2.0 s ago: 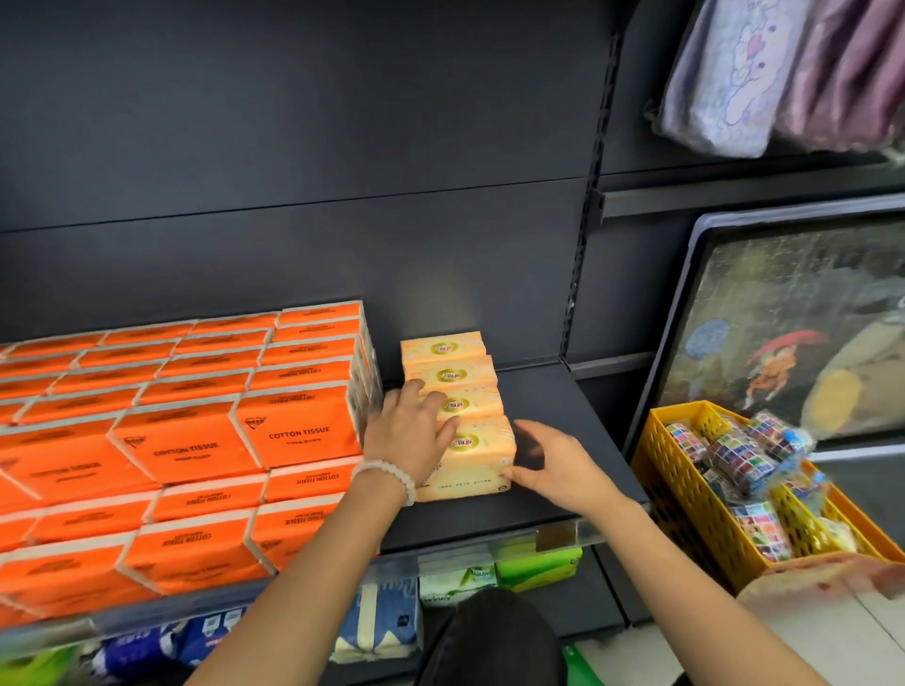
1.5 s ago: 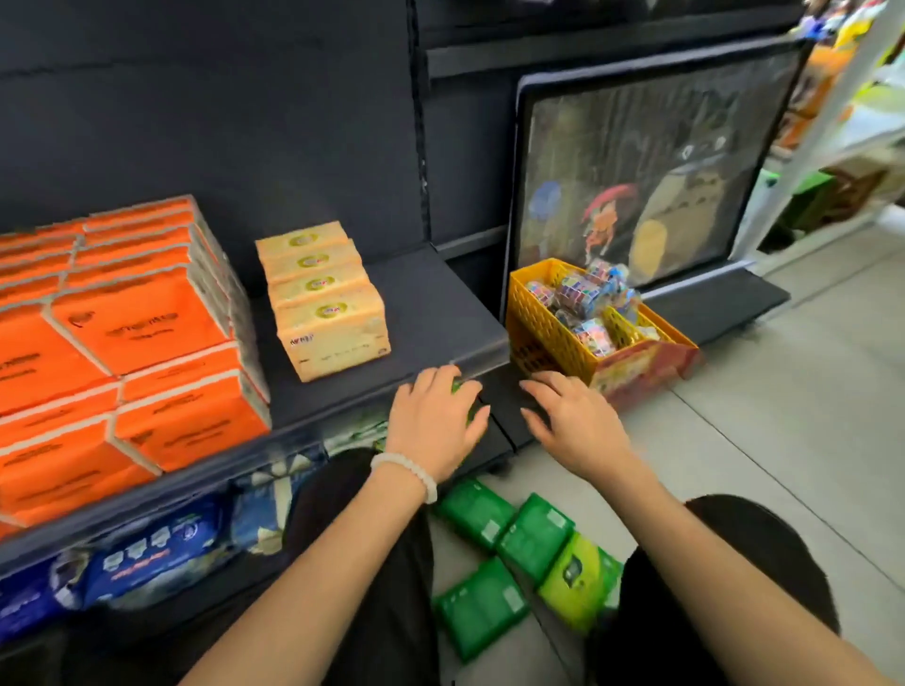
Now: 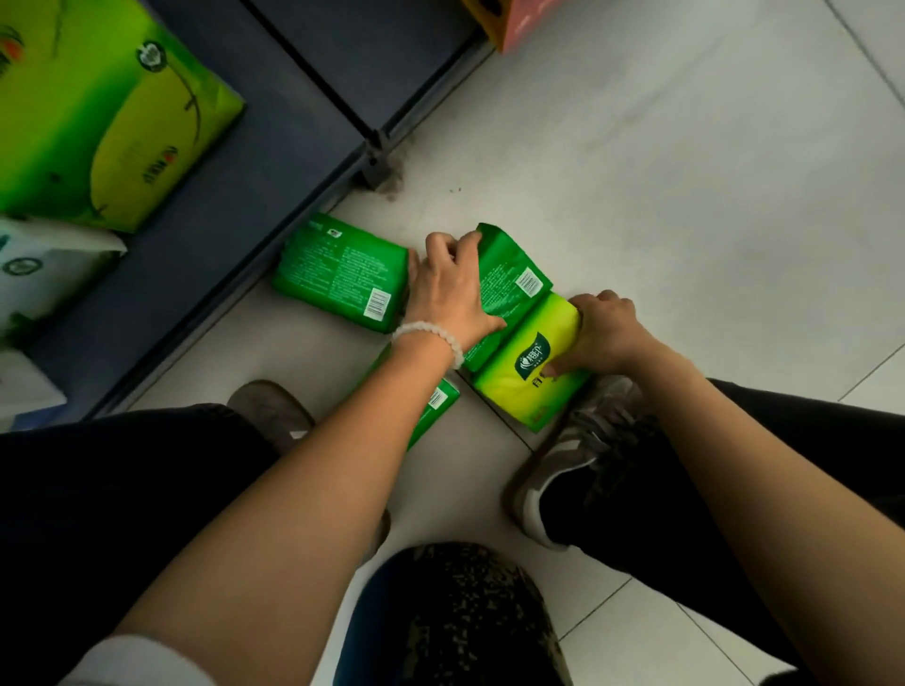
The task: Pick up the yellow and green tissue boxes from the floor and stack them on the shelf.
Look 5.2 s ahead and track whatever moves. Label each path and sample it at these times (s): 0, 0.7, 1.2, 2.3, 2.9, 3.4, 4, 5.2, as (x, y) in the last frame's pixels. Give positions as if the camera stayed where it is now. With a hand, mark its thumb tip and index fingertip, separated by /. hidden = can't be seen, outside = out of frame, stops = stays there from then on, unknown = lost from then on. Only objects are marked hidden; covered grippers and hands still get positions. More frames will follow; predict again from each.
green and yellow tissue pack: (495, 287) (454, 419) hidden hidden hidden hidden hidden hidden
green and yellow tissue pack: (533, 362) (633, 432) hidden hidden hidden hidden hidden hidden
left hand: (506, 322)/(471, 229) (485, 339)/(452, 172) unknown
right hand: (538, 372)/(563, 305) (611, 354)/(662, 199) unknown

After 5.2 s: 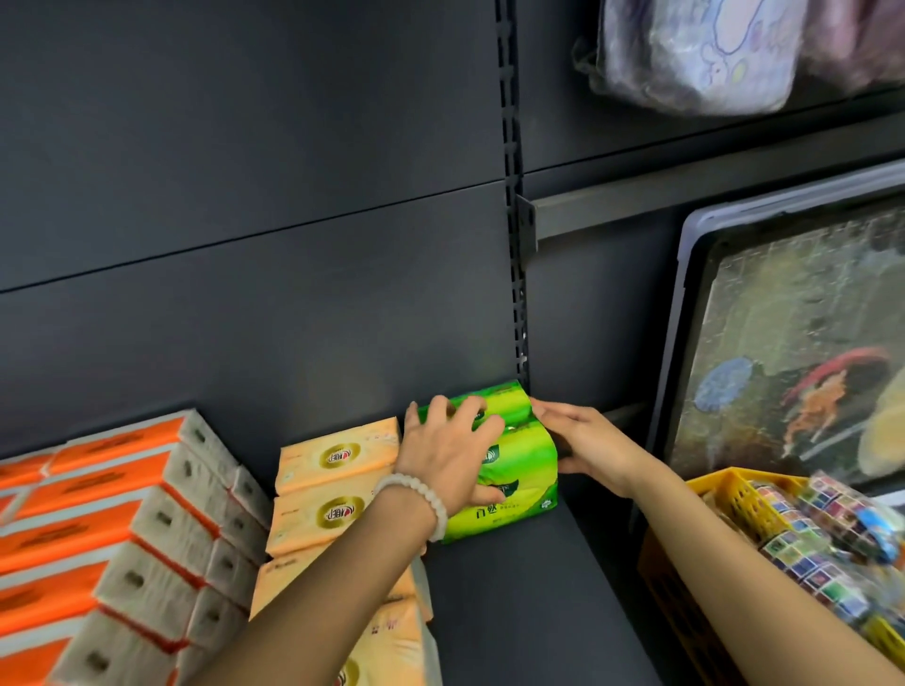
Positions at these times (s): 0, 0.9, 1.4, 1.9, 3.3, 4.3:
green and yellow tissue pack: outside outside outside outside outside (554, 623)
green and yellow tissue pack: outside outside outside outside outside (328, 603)
left hand: (506, 492)/(494, 420) outside outside outside outside (344, 599)/(296, 494)
right hand: (529, 406)/(510, 402) outside outside outside outside outside/(629, 560)

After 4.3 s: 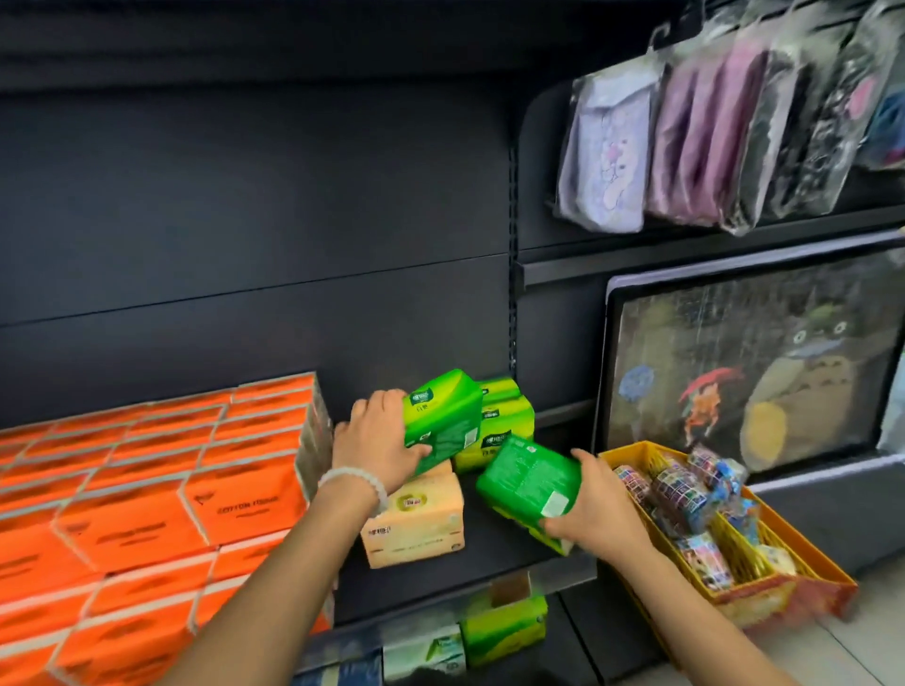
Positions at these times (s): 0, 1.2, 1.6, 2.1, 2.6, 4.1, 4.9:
green and yellow tissue pack: (530, 488) (521, 499) (514, 512) (533, 513) (533, 515) (605, 456) (524, 443)
green and yellow tissue pack: (438, 419) (437, 431) (455, 454) (455, 455) (438, 443) (541, 455) (526, 488)
left hand: (431, 441)/(407, 394) (439, 413)/(410, 398) (461, 469)/(434, 420) (458, 460)/(438, 416) (452, 465)/(419, 395) (538, 476)/(533, 411) (517, 508)/(511, 456)
right hand: (537, 526)/(570, 449) (534, 499)/(544, 469) (519, 539)/(548, 481) (540, 524)/(549, 483) (542, 517)/(583, 483) (613, 461)/(616, 422) (564, 454)/(549, 429)

